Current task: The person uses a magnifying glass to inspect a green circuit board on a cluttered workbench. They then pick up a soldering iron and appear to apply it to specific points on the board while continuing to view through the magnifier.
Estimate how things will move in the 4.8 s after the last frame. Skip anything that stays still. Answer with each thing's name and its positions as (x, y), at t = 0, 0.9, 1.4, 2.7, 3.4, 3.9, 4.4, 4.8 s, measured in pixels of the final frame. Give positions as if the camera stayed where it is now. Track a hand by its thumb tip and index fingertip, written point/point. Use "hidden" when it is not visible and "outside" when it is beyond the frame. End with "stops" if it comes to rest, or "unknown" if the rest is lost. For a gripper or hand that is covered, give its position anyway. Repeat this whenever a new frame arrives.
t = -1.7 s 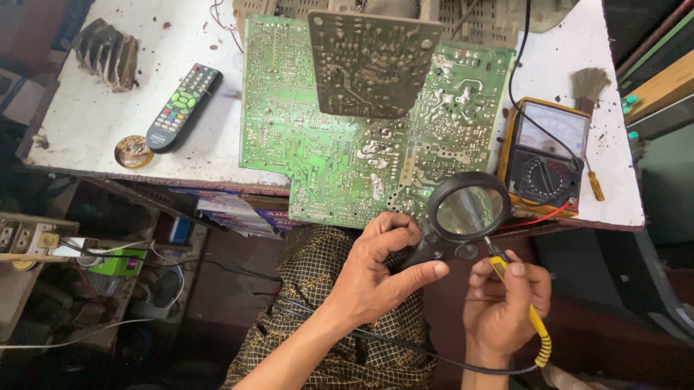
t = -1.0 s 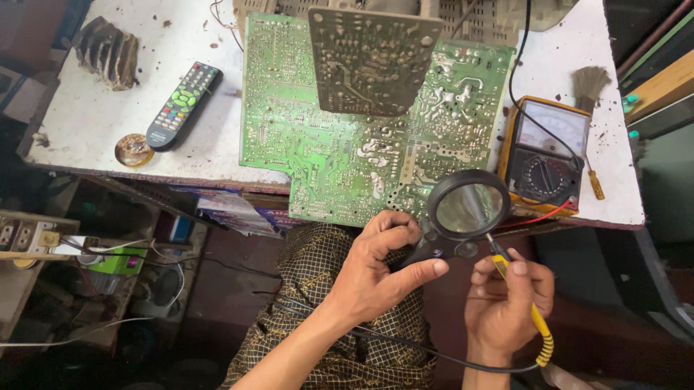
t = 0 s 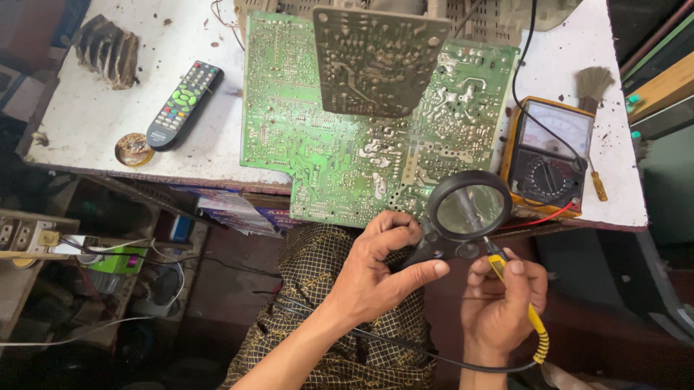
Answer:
yellow soldering iron: (503, 273) (507, 271) (517, 269) stops
right hand: (517, 265)/(510, 259) (519, 262)/(515, 257) (529, 257)/(523, 251) stops

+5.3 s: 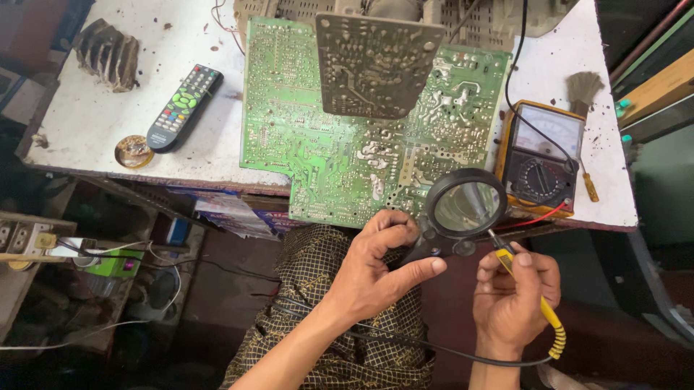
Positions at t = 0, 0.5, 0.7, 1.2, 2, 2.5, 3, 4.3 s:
yellow soldering iron: (512, 268) (511, 267) (513, 268) (513, 271) (508, 271) (509, 272) (512, 271) (495, 278)
right hand: (524, 257)/(518, 252) (525, 257)/(518, 252) (527, 259)/(521, 253) (526, 261)/(520, 255) (521, 260)/(514, 256) (522, 261)/(516, 256) (526, 262)/(520, 255) (487, 267)/(500, 255)

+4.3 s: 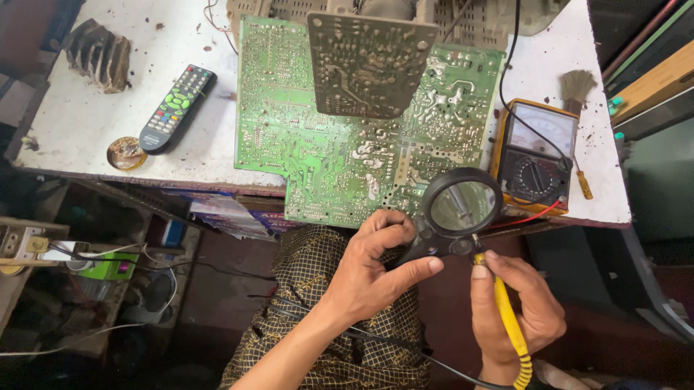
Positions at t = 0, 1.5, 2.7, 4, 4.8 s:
black magnifying glass: (453, 217) (453, 215) (445, 212) (420, 217) (405, 213)
yellow soldering iron: (491, 276) (503, 273) (501, 270) (633, 269) (634, 267)
small yellow-handled screwdriver: (581, 178) (581, 178) (581, 178) (581, 178) (593, 225)
left hand: (436, 269)/(416, 244) (434, 269)/(415, 241) (431, 267)/(410, 242) (413, 266)/(400, 252) (401, 264)/(391, 249)
right hand: (483, 266)/(496, 254) (512, 263)/(513, 257) (506, 260)/(507, 256) (652, 223)/(635, 207) (595, 242)/(631, 243)

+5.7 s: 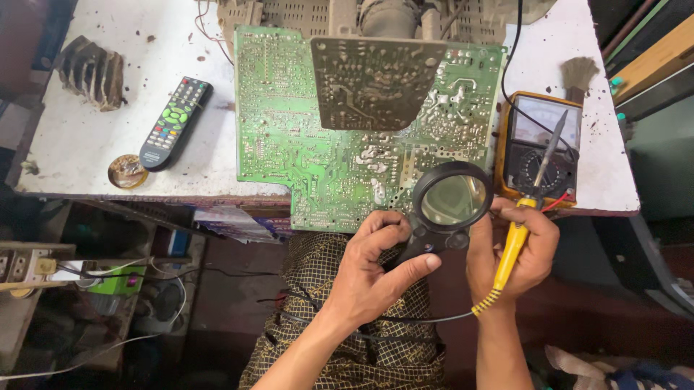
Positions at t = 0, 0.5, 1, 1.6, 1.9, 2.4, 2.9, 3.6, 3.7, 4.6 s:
yellow soldering iron: (526, 211) (516, 208) (519, 213) (517, 208) (525, 213) (638, 254) (644, 217) (505, 273) (505, 273) (501, 265)
small yellow-handled screwdriver: hidden hidden hidden hidden hidden (595, 214) (574, 187) stops
right hand: (480, 208)/(514, 211) (473, 209)/(504, 211) (473, 211)/(506, 217) (473, 210)/(503, 211) (479, 212)/(511, 216) (594, 229)/(620, 246) (616, 200)/(628, 201) (504, 270)/(507, 257) (502, 265)/(505, 251) (492, 252)/(495, 236)

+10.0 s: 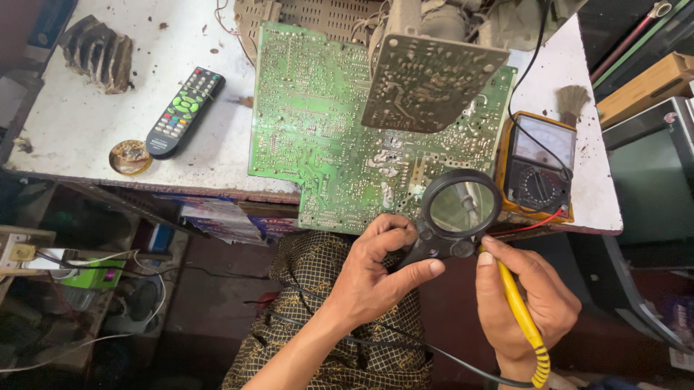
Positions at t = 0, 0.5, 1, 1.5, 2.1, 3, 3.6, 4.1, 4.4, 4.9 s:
black magnifying glass: (453, 217) (453, 217) (453, 216) (453, 216) (452, 217) (428, 209) (407, 220) (370, 232) (351, 236) (362, 237)
yellow soldering iron: (500, 265) (501, 266) (504, 265) (504, 265) (504, 265) (515, 268) (506, 282) (491, 291) (475, 291) (561, 274)
left hand: (439, 271)/(419, 248) (438, 271)/(419, 247) (437, 271)/(418, 249) (438, 272)/(419, 247) (438, 272)/(420, 248) (420, 264)/(399, 247) (402, 273)/(387, 254) (368, 282)/(359, 263) (351, 288)/(345, 264) (359, 292)/(354, 266)
right hand: (489, 252)/(494, 236) (489, 251)/(494, 235) (489, 248)/(495, 232) (491, 248)/(496, 232) (491, 248)/(495, 234) (522, 268)/(520, 264) (525, 285)/(516, 276) (508, 295)/(497, 289) (492, 296)/(481, 285) (582, 307)/(556, 291)

